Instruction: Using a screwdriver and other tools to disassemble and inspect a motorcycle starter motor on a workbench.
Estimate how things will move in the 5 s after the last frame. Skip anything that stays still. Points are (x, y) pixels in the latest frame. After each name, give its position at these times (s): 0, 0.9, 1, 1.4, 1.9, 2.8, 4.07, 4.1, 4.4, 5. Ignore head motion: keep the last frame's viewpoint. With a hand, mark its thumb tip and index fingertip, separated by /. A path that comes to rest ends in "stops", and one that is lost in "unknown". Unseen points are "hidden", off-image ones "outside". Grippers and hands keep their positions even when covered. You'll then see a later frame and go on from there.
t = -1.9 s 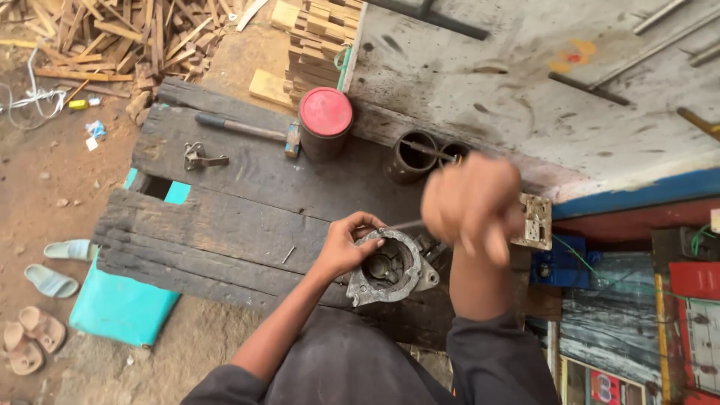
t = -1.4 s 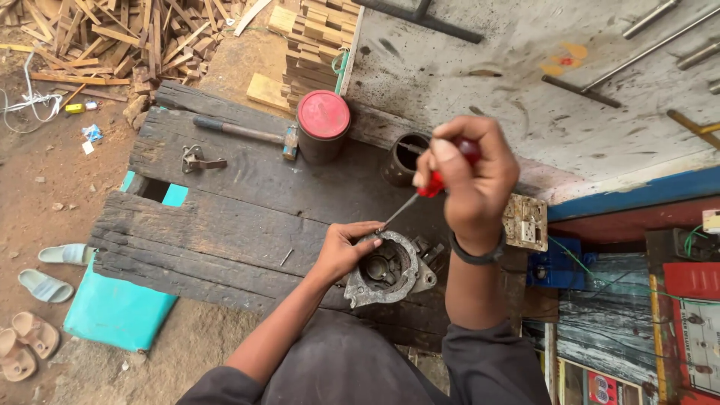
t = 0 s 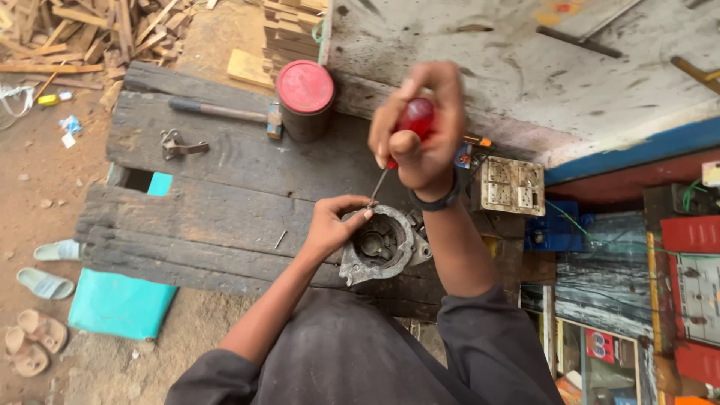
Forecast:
red-handled screwdriver: (394, 160) (394, 151) (395, 150) (412, 153) (435, 151) (510, 180) (511, 259) (511, 264) (511, 283) (483, 263)
long thin metal screw: (369, 207) (368, 208) (368, 208) (369, 206) (373, 204) (359, 200) (279, 233) (276, 236) (277, 246) (273, 234)
left hand: (368, 212)/(370, 201) (379, 211)/(369, 199) (373, 215)/(374, 198) (371, 210)/(373, 201) (376, 204)/(369, 199) (355, 175)/(355, 178) (284, 232)/(280, 232) (280, 234)/(275, 233) (280, 245)/(279, 239) (345, 279)/(344, 257)
right hand: (412, 145)/(395, 99) (395, 91)/(402, 70) (394, 90)/(397, 78) (429, 90)/(431, 73) (464, 83)/(487, 53) (631, 142)/(623, 130) (607, 244)/(596, 232) (607, 251)/(596, 241) (604, 267)/(591, 258) (635, 263)/(580, 245)

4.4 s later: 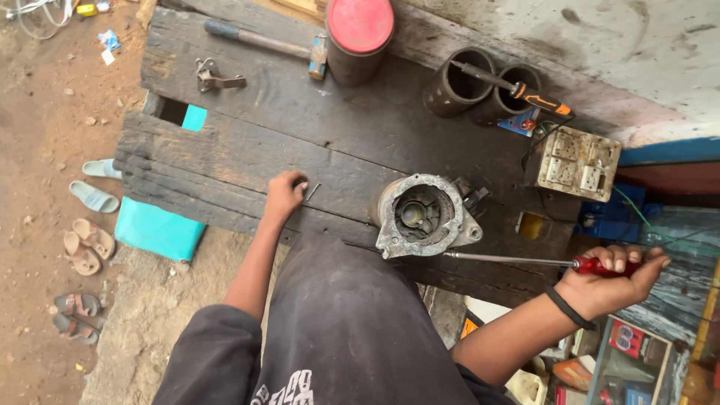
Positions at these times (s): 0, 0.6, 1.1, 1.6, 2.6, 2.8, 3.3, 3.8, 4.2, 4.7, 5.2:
red-handled screwdriver: (551, 263) (536, 251) (549, 232) (525, 239) (505, 220) (496, 216) (488, 211) (477, 215) (478, 220) (472, 233) (447, 241)
left hand: (305, 186)/(305, 179) (373, 244)/(374, 221) (395, 237)/(402, 224) (390, 252)/(406, 224) (393, 249)/(403, 225) (394, 249)/(402, 225) (394, 248)/(404, 225) (394, 249)/(403, 224) (394, 248)/(404, 224) (394, 251)/(399, 201) (416, 253)/(398, 175)
right hand: (673, 266)/(659, 254) outside/(676, 258) (671, 246)/(629, 177) (508, 211)/(518, 200) (547, 186)/(589, 147) (540, 180)/(577, 141) (535, 176)/(571, 138) (515, 178)/(549, 148) (514, 187)/(550, 160) (508, 206)/(546, 201) (482, 229)/(521, 211)

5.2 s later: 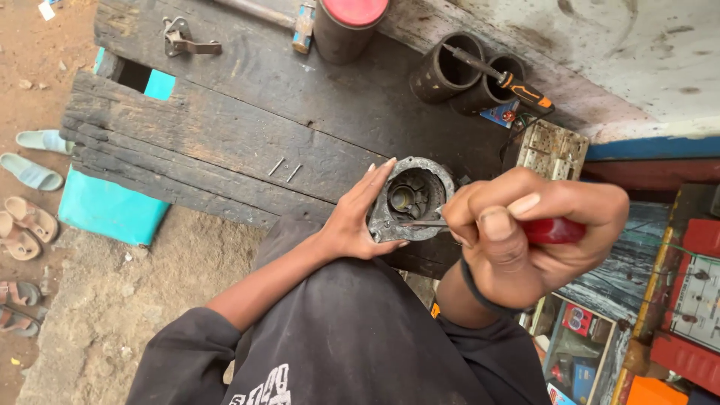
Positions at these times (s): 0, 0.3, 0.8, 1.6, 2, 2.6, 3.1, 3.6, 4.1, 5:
red-handled screwdriver: (461, 225) (470, 221) (500, 242) (508, 242) (539, 160) (599, 221) (541, 171) (489, 240) (497, 237) (508, 216)
grey metal starter motor housing: (412, 200) (409, 200) hidden hidden (382, 219) (397, 201) (397, 203) (410, 197) (411, 197) (416, 197)
left hand: (402, 242)/(388, 162) (398, 242)/(390, 162) (386, 248)/(389, 170) (371, 245)/(381, 196) (389, 240)/(387, 185) (388, 237)/(387, 160) (387, 233)/(384, 159) (390, 235)/(393, 156) stops
right hand: (500, 213)/(540, 196) (472, 202)/(507, 203) (490, 291)/(491, 280) (473, 186)/(439, 140) (529, 199)/(494, 120) (546, 209)/(543, 249) (550, 168)/(517, 126) (611, 234)/(580, 243) (624, 205)/(548, 201) (592, 150)/(547, 173)

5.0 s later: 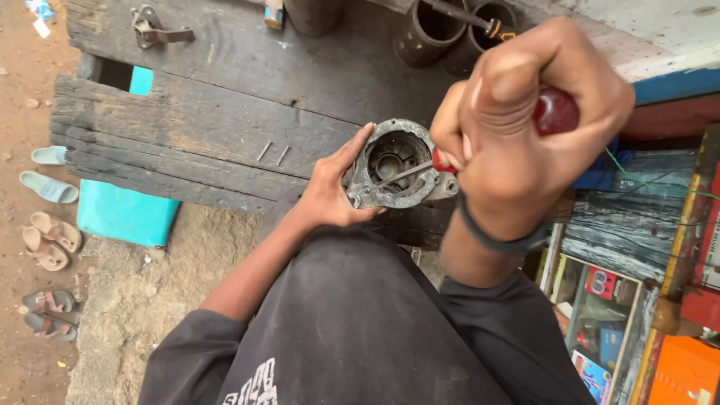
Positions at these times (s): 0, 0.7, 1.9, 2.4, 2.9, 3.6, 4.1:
red-handled screwdriver: (448, 160) (474, 168) (440, 224) (436, 226) (458, 290) (412, 274) (394, 266)
grey metal starter motor housing: (398, 164) (393, 163) (404, 174) (400, 170) (413, 164) stops
left hand: (378, 206)/(369, 124) (385, 212)/(357, 125) (387, 217)/(393, 143) (387, 212)/(397, 152) (395, 208)/(402, 145) (379, 205)/(402, 136) (386, 206)/(398, 137)
right hand: (516, 66)/(490, 107) (588, 162)/(561, 175) (436, 194)/(436, 167) (436, 195)/(436, 169) (480, 294)/(479, 290) (411, 318)/(430, 285) (399, 310)/(403, 279)

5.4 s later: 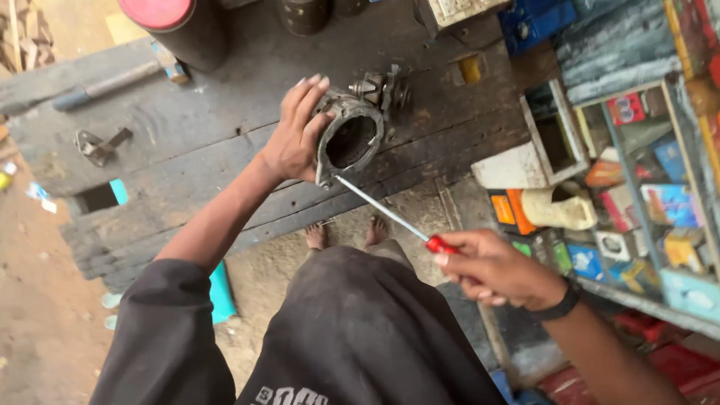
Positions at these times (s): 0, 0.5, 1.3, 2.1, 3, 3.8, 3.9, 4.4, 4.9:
red-handled screwdriver: (414, 231) (406, 229) (407, 209) (407, 210) (407, 209) (411, 201) stops
grey metal starter motor housing: (351, 130) (347, 134) (342, 130) (338, 126) stops
left hand: (342, 168)/(331, 111) (339, 167)/(333, 102) (329, 156)/(327, 96) (326, 160)/(325, 93) (327, 159)/(328, 94) (327, 152)/(322, 85) (327, 155)/(323, 87) (329, 161)/(322, 88) (327, 162)/(323, 90)
right hand: (441, 258)/(433, 259) (427, 262)/(424, 252) (430, 242)/(420, 215) (433, 236)/(427, 214) (433, 236)/(439, 221) (435, 234)/(429, 233) (442, 245)/(435, 224) (455, 241)/(438, 202) (465, 240)/(448, 202)

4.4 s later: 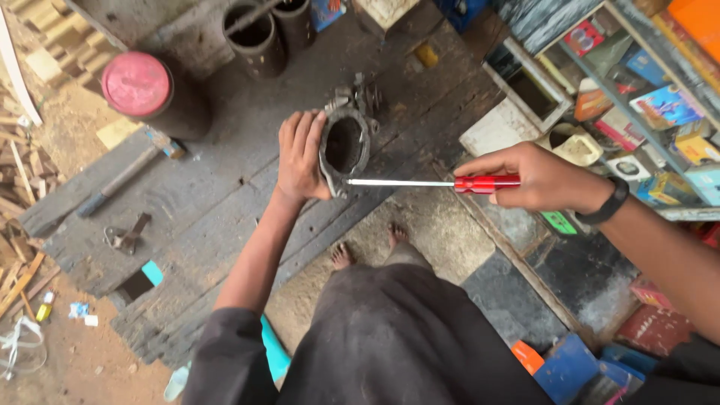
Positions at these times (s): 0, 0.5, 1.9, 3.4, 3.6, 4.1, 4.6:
right hand: (490, 201)/(459, 173) (498, 199)/(468, 170) (486, 218)/(457, 196) (477, 208)/(465, 191) (491, 195)/(467, 175) (453, 213)/(444, 197) (471, 199)/(463, 186)

